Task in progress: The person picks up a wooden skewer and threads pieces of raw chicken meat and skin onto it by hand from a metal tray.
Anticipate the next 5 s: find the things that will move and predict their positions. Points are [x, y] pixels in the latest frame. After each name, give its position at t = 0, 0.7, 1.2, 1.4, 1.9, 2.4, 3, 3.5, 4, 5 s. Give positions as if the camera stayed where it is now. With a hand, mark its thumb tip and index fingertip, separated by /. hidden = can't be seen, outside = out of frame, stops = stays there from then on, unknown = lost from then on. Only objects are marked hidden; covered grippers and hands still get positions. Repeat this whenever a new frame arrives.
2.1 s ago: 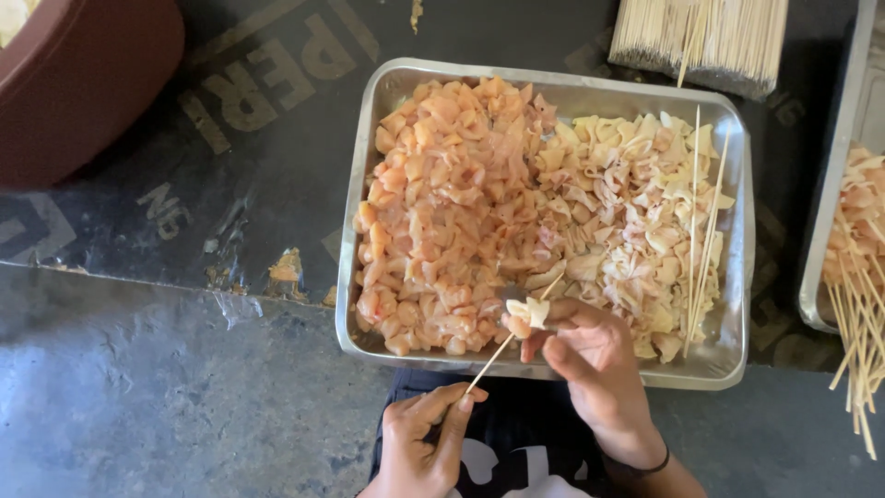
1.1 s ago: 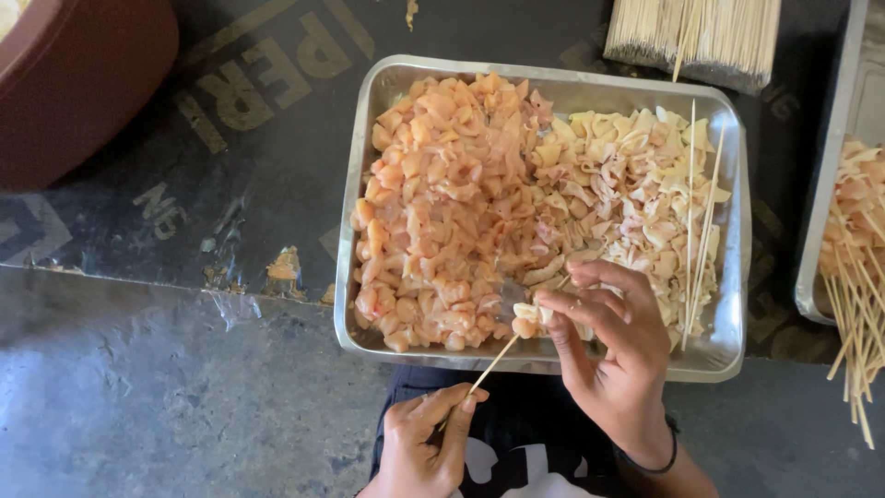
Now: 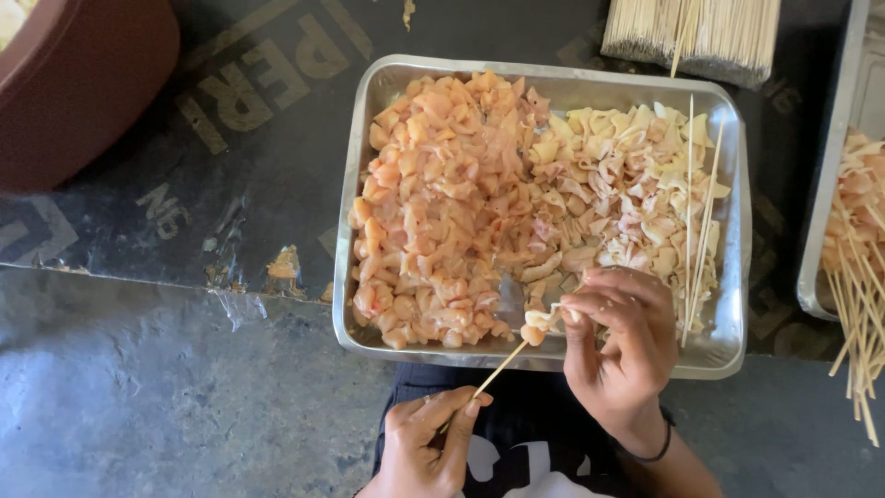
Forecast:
wooden skewer with chicken meat and skin: [523, 346] [523, 350] [523, 350] [521, 350] [520, 352] [523, 355] [519, 349] [504, 337] stops
left hand: [472, 401]/[481, 395] [474, 404]/[481, 397] [473, 406]/[479, 397] [473, 404]/[479, 399] [473, 406]/[479, 401] [472, 407]/[480, 403] [472, 405]/[479, 398] [467, 394]/[471, 374] stops
right hand: [568, 299]/[574, 294] [593, 300]/[592, 285] [592, 298]/[576, 302] [582, 305]/[572, 291] [583, 321]/[577, 272] [587, 296]/[577, 291] [561, 310]/[550, 312] [530, 353]/[515, 312] [525, 327]/[513, 314] [528, 322]/[512, 324]

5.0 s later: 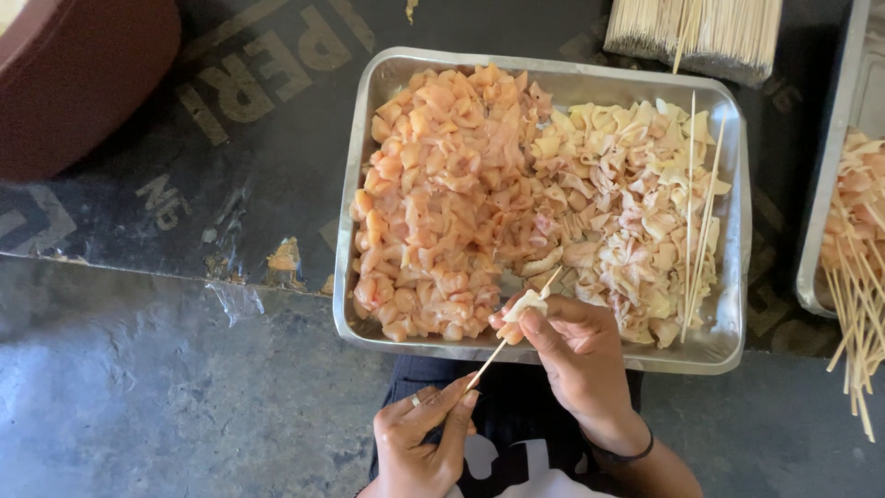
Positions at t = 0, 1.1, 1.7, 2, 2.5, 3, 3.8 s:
wooden skewer with chicken meat and skin: [505, 340] [506, 341] [444, 320] [442, 319] [453, 323] [458, 326] [502, 346]
strip of raw chicken meat: hidden hidden hidden hidden [502, 287] [514, 283] [574, 266]
left hand: [469, 394]/[471, 372] [469, 394]/[471, 373] [424, 376]/[420, 359] [421, 374]/[417, 356] [430, 377]/[426, 359] [431, 378]/[428, 362] [460, 396]/[466, 378]
right hand: [527, 321]/[510, 323] [537, 309]/[531, 268] [511, 317]/[510, 291] [501, 313]/[495, 294] [509, 307]/[495, 280] [516, 297]/[512, 283] [584, 275]/[573, 264]

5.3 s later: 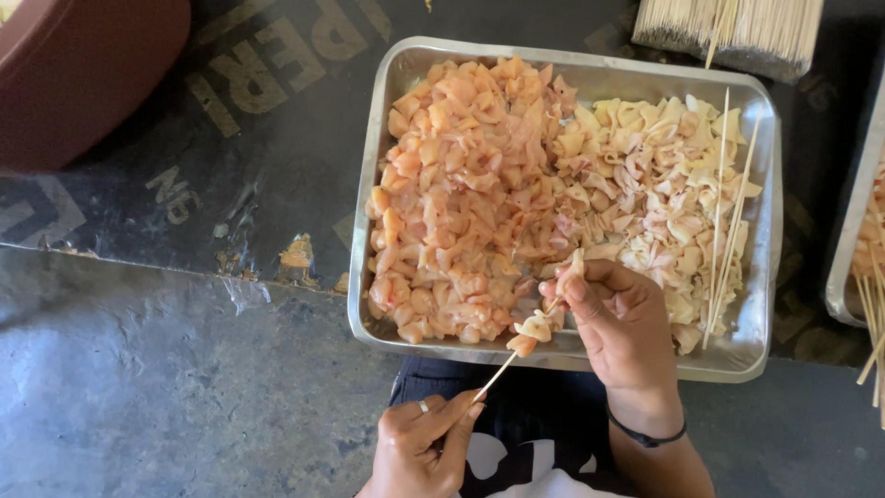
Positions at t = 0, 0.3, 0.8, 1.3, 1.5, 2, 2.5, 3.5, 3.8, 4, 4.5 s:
wooden skewer with chicken meat and skin: [514, 354] [517, 352] [523, 355] [525, 356] [527, 356] [529, 358] [529, 357] [536, 354] [533, 353] [526, 344] [528, 345]
strip of raw chicken meat: [573, 271] [583, 274] [596, 280] [590, 285] [590, 287] [592, 289] [593, 287] [593, 290] [588, 292] [574, 279] [580, 280]
left hand: [475, 407]/[475, 391] [475, 400]/[478, 382] [480, 402]/[483, 383] [484, 406]/[489, 390] [487, 407]/[491, 390] [489, 407]/[497, 392] [490, 405]/[495, 388] [494, 405]/[498, 386] [491, 402]/[494, 383] stops
right hand: [577, 288]/[565, 275] [605, 282]/[571, 268] [599, 302]/[583, 296] [589, 300]/[571, 294] [588, 302]/[569, 298] [615, 295]/[583, 288] [598, 301]/[582, 290] [603, 296]/[585, 294] [608, 306]/[579, 302] [541, 335]/[531, 292] [575, 331]/[546, 288]

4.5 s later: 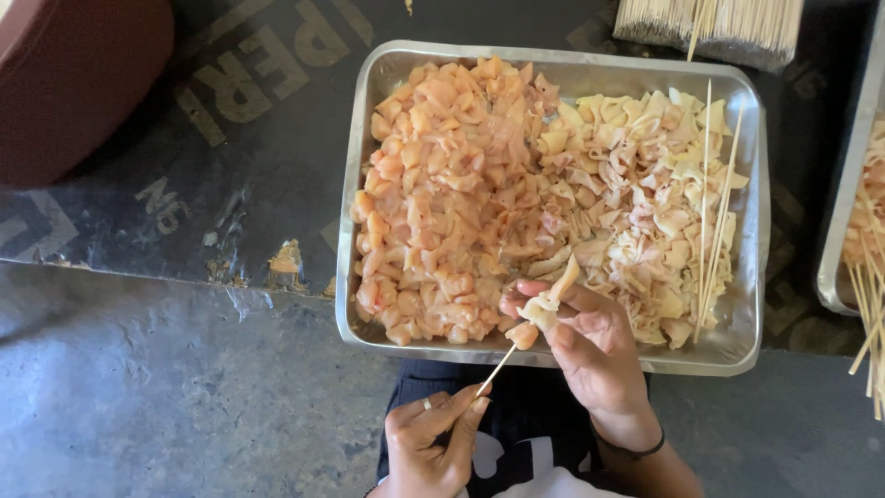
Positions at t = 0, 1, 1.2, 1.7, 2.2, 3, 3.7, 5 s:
right hand: [558, 331]/[530, 288] [525, 336]/[514, 320] [531, 348]/[513, 319] [525, 342]/[511, 346] [541, 327]/[518, 321] [566, 305]/[540, 296] [574, 298]/[547, 293] [563, 304]/[534, 301]

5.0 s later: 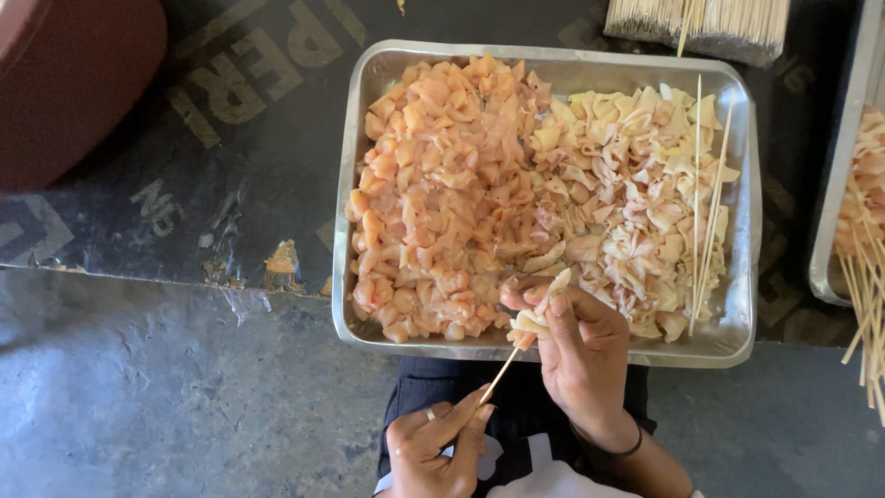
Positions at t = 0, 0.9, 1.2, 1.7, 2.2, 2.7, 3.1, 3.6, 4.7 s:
wooden skewer with chicken meat and skin: [517, 347] [508, 332] [510, 335] [506, 334] [507, 335] [506, 334] [507, 337] [507, 338] [519, 347]
strip of raw chicken meat: [556, 288] [548, 270] [548, 271] [542, 271] [546, 268] [545, 267] [549, 273] [546, 272] [561, 283]
right hand: [558, 302]/[530, 299] [542, 335]/[518, 305] [530, 323]/[515, 306] [513, 329]/[499, 310] [537, 318]/[512, 304] [541, 305]/[517, 283] [551, 297]/[527, 286] [539, 309]/[517, 290] [568, 292]/[543, 291]

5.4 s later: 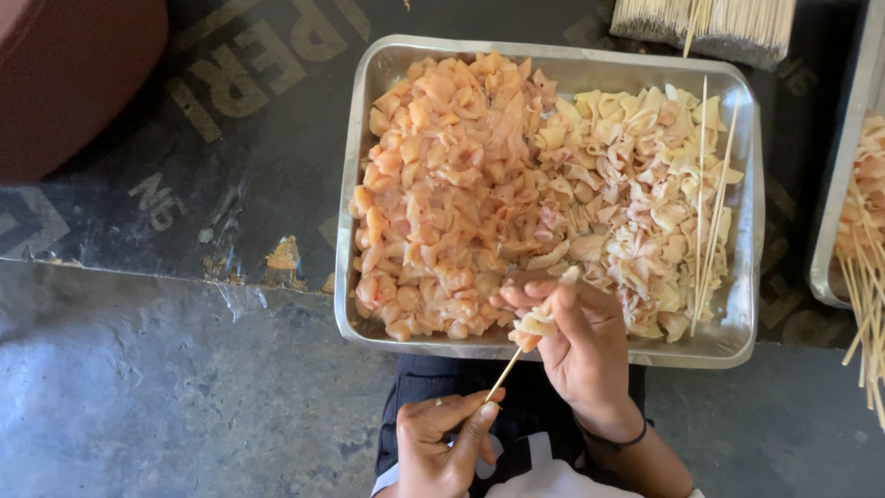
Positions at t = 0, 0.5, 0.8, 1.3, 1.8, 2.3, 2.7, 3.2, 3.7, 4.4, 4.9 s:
wooden skewer with chicken meat and skin: [521, 349] [516, 341] [512, 335] [515, 337] [503, 323] [771, 316] outside outside hidden hidden hidden
strip of raw chicken meat: [563, 285] [557, 276] [549, 271] [559, 278] [534, 252] [854, 193] outside hidden hidden hidden hidden
bare wooden skewer: [700, 199] [700, 199] [700, 199] [700, 199] [700, 199] [700, 199] [700, 199] [700, 199] [693, 212] [431, 317] [386, 319]
left hand: [494, 406]/[501, 394] [492, 402]/[499, 390] [488, 399]/[493, 384] [480, 394]/[484, 368] [481, 384]/[489, 366] [515, 395]/[520, 365] [471, 358]/[433, 302] [480, 362]/[440, 300] [515, 341]/[491, 281] [493, 336]/[522, 330] [403, 348]/[418, 318]
right hand: [566, 297]/[533, 294] [540, 315]/[517, 295] [534, 330]/[518, 273] [560, 310]/[526, 259] [536, 340]/[509, 300] [750, 337]/[750, 324] outside outside [708, 275]/[722, 274] [523, 393]/[531, 376] [518, 320]/[498, 294]

